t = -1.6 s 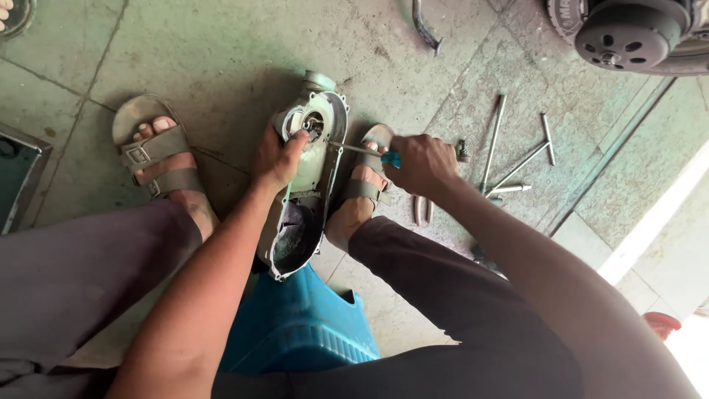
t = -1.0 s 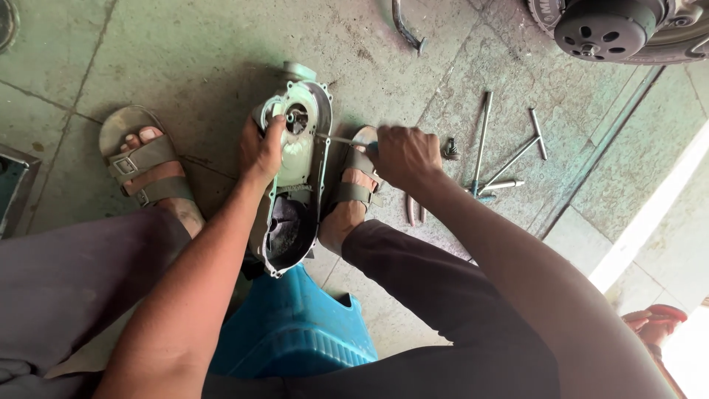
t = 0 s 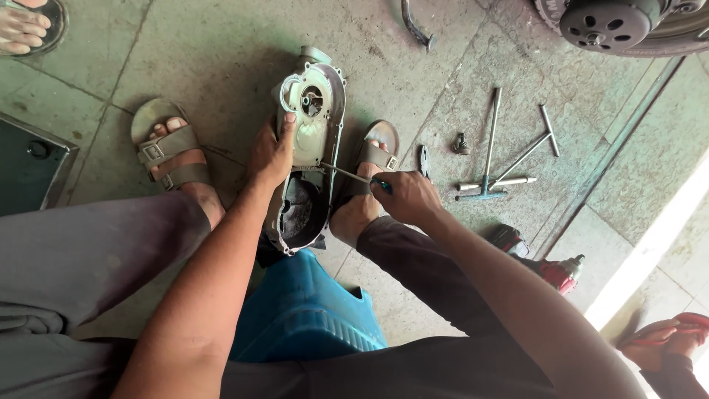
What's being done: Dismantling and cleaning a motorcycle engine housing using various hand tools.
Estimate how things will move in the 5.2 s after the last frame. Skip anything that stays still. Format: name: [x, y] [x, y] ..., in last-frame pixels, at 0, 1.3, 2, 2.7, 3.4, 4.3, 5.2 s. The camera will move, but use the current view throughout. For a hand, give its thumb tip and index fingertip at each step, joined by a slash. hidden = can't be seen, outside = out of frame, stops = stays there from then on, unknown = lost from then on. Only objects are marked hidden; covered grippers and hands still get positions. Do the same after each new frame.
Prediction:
blue-handled screwdriver: [369, 181] [367, 182] [362, 178] [361, 169] [359, 175] stops
left hand: [291, 116]/[280, 112] [291, 117]/[282, 123] [287, 122]/[271, 115] [299, 141]/[283, 121] [301, 133]/[275, 114] stops
right hand: [373, 186]/[375, 185] [372, 187]/[373, 183] [369, 183]/[384, 185] [370, 183]/[376, 174] [362, 177]/[380, 188] [364, 182]/[380, 193] [357, 184]/[376, 168]

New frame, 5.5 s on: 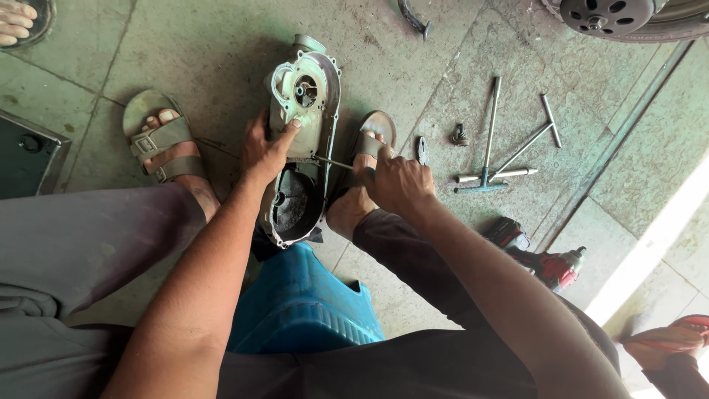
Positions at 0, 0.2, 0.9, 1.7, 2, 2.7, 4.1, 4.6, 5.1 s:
silver engine housing cover: [300, 142] [299, 140] [297, 142] [300, 139] [299, 138] [296, 139] [308, 138] [306, 129] [298, 123]
blue-handled screwdriver: [359, 171] [359, 169] [362, 169] [335, 166] [337, 170] [332, 174] [342, 159] [345, 158] [336, 150]
left hand: [298, 123]/[273, 104] [297, 122]/[274, 105] [295, 126]/[271, 109] [267, 111]/[273, 115] [280, 113]/[276, 114] [279, 115]/[277, 116] [294, 110]/[277, 112] [287, 101]/[277, 106] [284, 100]/[277, 108]
right hand: [359, 173]/[384, 149] [361, 173]/[380, 155] [360, 178]/[383, 160] [346, 179]/[348, 165] [344, 181]/[347, 171] [343, 180]/[347, 175] [342, 161]/[365, 163] [341, 156]/[362, 165] [347, 152]/[354, 150]

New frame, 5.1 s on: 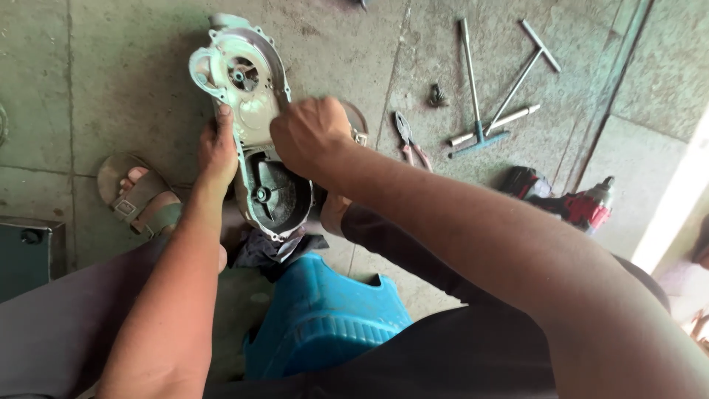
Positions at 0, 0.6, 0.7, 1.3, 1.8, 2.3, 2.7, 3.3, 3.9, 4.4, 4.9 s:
blue-handled screwdriver: [278, 142] [282, 139] [285, 138] [237, 138] [251, 144] [257, 132] [268, 120] [296, 54] [309, 43] [300, 43] [299, 43]
left hand: [225, 109]/[230, 119] [224, 112]/[230, 117] [223, 111]/[229, 122] [200, 116]/[193, 107] [237, 153]/[227, 139] [224, 141]/[222, 130] [228, 140]/[221, 128] [226, 130]/[223, 131] [146, 102]/[134, 103] [129, 56]/[121, 50] [136, 58]/[127, 48]
right hand: [289, 139]/[298, 136] [278, 144]/[303, 136] [285, 152]/[299, 109] [253, 142]/[254, 115] [253, 124]/[275, 126] [286, 132]/[290, 130] [300, 118]/[280, 101] [313, 50]/[315, 36] [328, 44]/[334, 36] [320, 46]/[328, 36] [318, 42]/[326, 35]

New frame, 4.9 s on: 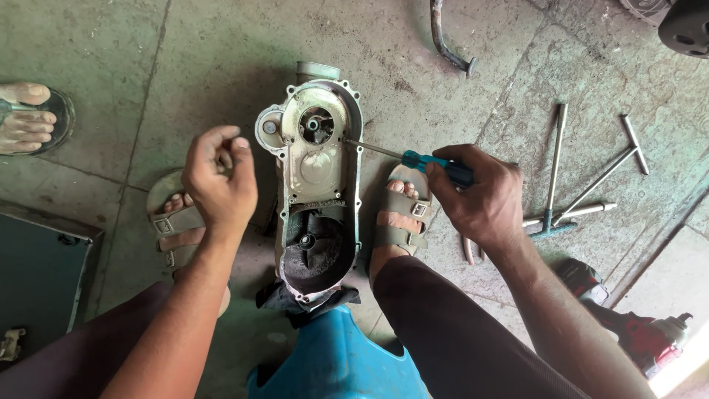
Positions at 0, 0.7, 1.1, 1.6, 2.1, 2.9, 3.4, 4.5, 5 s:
blue-handled screwdriver: [409, 160] [409, 145] [407, 149] [411, 150] [410, 152] [411, 151] [404, 147] [402, 152] [457, 172]
left hand: [240, 142]/[234, 133] [352, 127]/[370, 117] [346, 127]/[361, 118] [343, 138]/[364, 134] [338, 138]/[361, 138] [336, 142]/[360, 146] [352, 143]/[369, 133] [372, 157]/[361, 133] [334, 143]/[329, 144]
right hand: [432, 167]/[441, 155] [424, 172]/[415, 153] [421, 171]/[416, 146] [435, 165]/[433, 144] [433, 166]/[431, 145] [437, 164]/[435, 144] [426, 156]/[429, 141] [411, 156]/[431, 154] [494, 160]/[509, 167]

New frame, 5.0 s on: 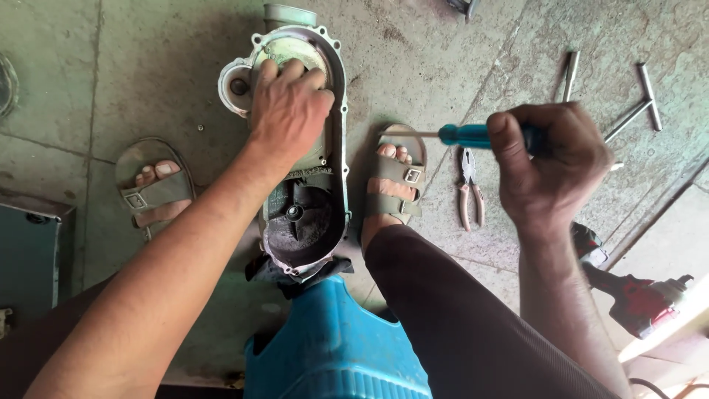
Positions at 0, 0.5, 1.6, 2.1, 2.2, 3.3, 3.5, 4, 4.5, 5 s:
blue-handled screwdriver: [455, 135] [374, 135] [328, 112] [328, 111] [326, 111] [318, 112] [309, 93] [299, 102] [392, 76] [334, 61]
left hand: [319, 105]/[313, 107] [169, 116]/[168, 111] [254, 125]/[271, 105] [257, 123]/[271, 104] [257, 123]/[271, 104] [284, 111]/[262, 107] [262, 109]/[253, 101] [264, 114]/[252, 107] [153, 108]/[143, 104] [164, 101]/[162, 84]
right hand: [498, 120]/[516, 128] [424, 144]/[440, 125] [353, 124]/[373, 102] [349, 125]/[371, 104] [350, 124]/[372, 103] [322, 115]/[356, 99] [323, 120]/[294, 95] [338, 114]/[292, 82] [434, 86]/[444, 65] [383, 77]/[391, 58]

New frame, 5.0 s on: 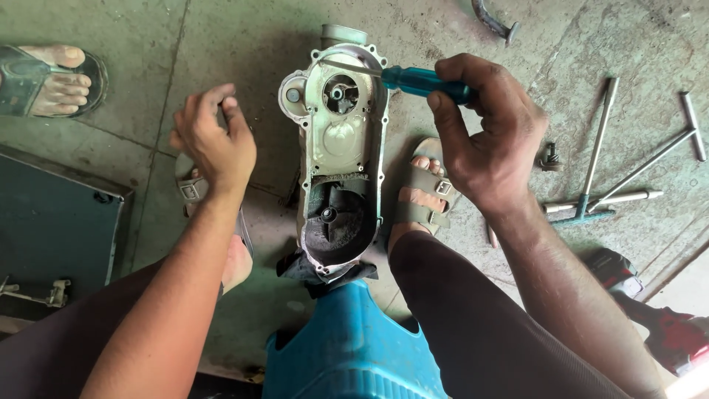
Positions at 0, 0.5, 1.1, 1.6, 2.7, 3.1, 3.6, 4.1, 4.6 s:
blue-handled screwdriver: [395, 78] [394, 81] [388, 80] [370, 82] [389, 54] [396, 66] [449, 84] [485, 110] [461, 90]
left hand: [232, 105]/[233, 90] [255, 84]/[255, 69] [281, 73]/[285, 58] [351, 82]/[354, 58] [345, 77]/[343, 60] [326, 82]/[335, 61] [300, 59]/[291, 70] [237, 118]/[231, 111] [248, 121]/[244, 113]
right hand: [438, 94]/[448, 77] [432, 94]/[444, 78] [424, 94]/[436, 72] [377, 108]/[380, 91] [389, 78]/[382, 50] [398, 71]/[413, 59] [490, 108]/[501, 86] [498, 148]/[510, 143] [329, 121]/[329, 110]

